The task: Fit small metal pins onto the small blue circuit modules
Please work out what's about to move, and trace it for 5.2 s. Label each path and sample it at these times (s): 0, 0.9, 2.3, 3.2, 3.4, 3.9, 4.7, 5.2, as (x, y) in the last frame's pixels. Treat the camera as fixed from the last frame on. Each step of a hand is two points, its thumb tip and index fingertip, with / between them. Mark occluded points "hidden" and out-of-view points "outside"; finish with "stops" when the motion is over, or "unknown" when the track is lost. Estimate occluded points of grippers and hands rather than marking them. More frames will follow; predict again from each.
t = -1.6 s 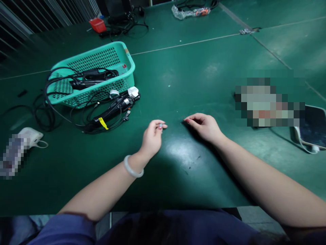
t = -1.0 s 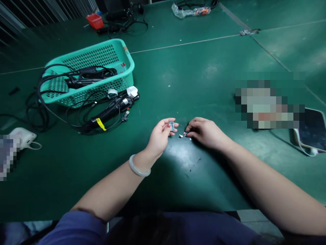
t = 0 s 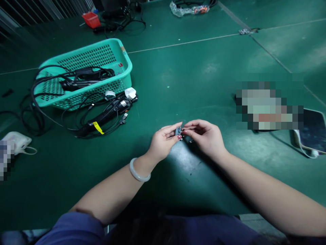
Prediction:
small blue circuit module: (179, 131) (179, 133) (172, 129) (181, 134) (181, 135) (170, 127) (176, 131) (176, 134)
small shiny metal pin: (181, 139) (181, 139) (181, 139) hidden hidden (181, 138) (184, 133) (179, 133)
left hand: (182, 137)/(181, 124) (180, 136)/(182, 126) (173, 129)/(175, 122) (183, 135)/(184, 130) (182, 135)/(185, 130) (172, 129)/(171, 121) (180, 134)/(176, 126) (183, 138)/(178, 130)
right hand: (183, 131)/(184, 128) (182, 134)/(185, 130) (186, 133)/(184, 136) (186, 133)/(182, 138) (188, 133)/(182, 138) (181, 139)/(179, 136) (187, 133)/(184, 135) (182, 132)/(181, 134)

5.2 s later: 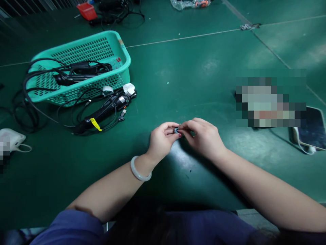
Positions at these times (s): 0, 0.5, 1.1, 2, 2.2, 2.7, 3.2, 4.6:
small blue circuit module: (176, 131) (173, 124) (176, 127) stops
small flat metal loop pin: hidden (191, 138) (191, 138) (191, 138) (191, 138) (188, 137) (183, 127) (186, 125)
left hand: (183, 134)/(178, 126) (177, 126)/(172, 120) (182, 131)/(175, 124) stops
right hand: (182, 129)/(181, 131) (187, 129)/(185, 130) (189, 125)/(184, 125) (182, 129)/(180, 129) (182, 131)/(179, 122) (190, 133)/(188, 137) (186, 126)/(186, 129) (190, 123)/(188, 126)

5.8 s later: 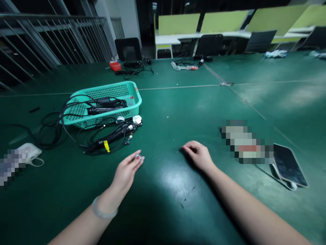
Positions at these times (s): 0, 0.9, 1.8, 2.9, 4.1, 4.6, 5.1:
small blue circuit module: (139, 157) (126, 157) (171, 149) (178, 153) (178, 153) (177, 152) (170, 147)
left hand: (140, 158)/(139, 151) (126, 154)/(131, 153) (171, 146)/(171, 144) (181, 157)/(180, 146) (180, 159)/(180, 147) (180, 156)/(179, 147) (169, 148)/(170, 142)
right hand: (183, 147)/(183, 150) (183, 149)/(182, 152) (179, 154)/(177, 156) (180, 150)/(179, 150) (182, 151)/(182, 154) (183, 148)/(180, 151) (183, 154)/(182, 157)

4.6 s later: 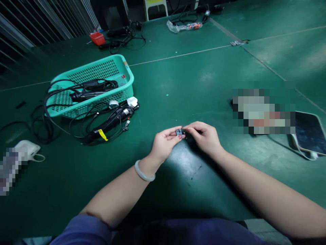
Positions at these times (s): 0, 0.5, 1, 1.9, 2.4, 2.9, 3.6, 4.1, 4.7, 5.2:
small blue circuit module: (180, 133) (172, 128) (175, 131) (173, 129) (171, 129) (180, 135) (169, 127) (175, 132) stops
left hand: (184, 137)/(181, 127) (171, 130)/(171, 123) (179, 132)/(173, 128) (177, 131)/(170, 126) (175, 128)/(170, 126) (184, 135)/(181, 132) (171, 127)/(166, 126) (181, 135)/(172, 131) (178, 131)/(170, 129) (178, 131)/(171, 129)
right hand: (186, 128)/(183, 131) (186, 135)/(185, 138) (186, 132)/(185, 135) (184, 130)/(181, 132) (177, 134)/(178, 136) (186, 132)/(184, 137) (178, 139)/(177, 138) (183, 133)/(181, 132) (184, 136)/(182, 135) (190, 137)/(189, 141)

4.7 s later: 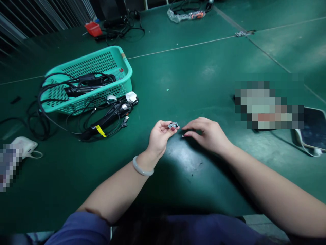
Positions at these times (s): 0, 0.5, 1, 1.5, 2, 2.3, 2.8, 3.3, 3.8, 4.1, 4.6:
small blue circuit module: (173, 125) (174, 126) (175, 127) (177, 128) (179, 131) (178, 128) (150, 133) (130, 149) (147, 138) (175, 122) (174, 128)
small flat metal loop pin: (183, 136) (183, 136) (186, 133) (187, 128) hidden hidden hidden hidden hidden (181, 147) (181, 147)
left hand: (178, 127)/(170, 125) (178, 126)/(171, 124) (179, 128)/(172, 125) (182, 132)/(174, 127) (187, 135)/(177, 129) (183, 132)/(175, 127) (149, 134)/(148, 128) (133, 149)/(131, 145) (150, 137)/(151, 134) (174, 120)/(176, 118) (176, 128)/(175, 125)
right hand: (185, 132)/(182, 131) (190, 133)/(189, 137) (191, 130)/(189, 132) (193, 127)/(190, 130) (187, 130)/(183, 132) (188, 126)/(184, 127) (190, 122)/(188, 125) (191, 123)/(189, 125) (189, 126)/(186, 128) (185, 133)/(180, 132) (185, 132)/(182, 135)

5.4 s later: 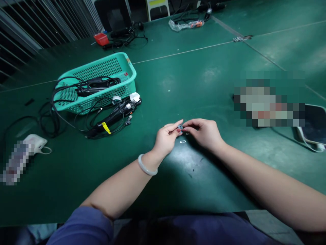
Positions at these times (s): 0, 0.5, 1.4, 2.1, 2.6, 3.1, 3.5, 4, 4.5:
left hand: (181, 128)/(183, 121) (180, 130)/(185, 120) (180, 130)/(181, 120) (182, 132)/(182, 120) (183, 132)/(181, 120) (182, 131)/(181, 121) (183, 131)/(182, 121) (185, 132)/(183, 125) (176, 125)/(176, 121)
right hand: (184, 127)/(182, 127) (186, 126)/(182, 128) (185, 127)/(183, 127) (183, 128)/(184, 129) (183, 128)/(184, 128) (183, 127)/(184, 128) (183, 126)/(184, 128) (182, 127)/(184, 129) (190, 135)/(189, 135)

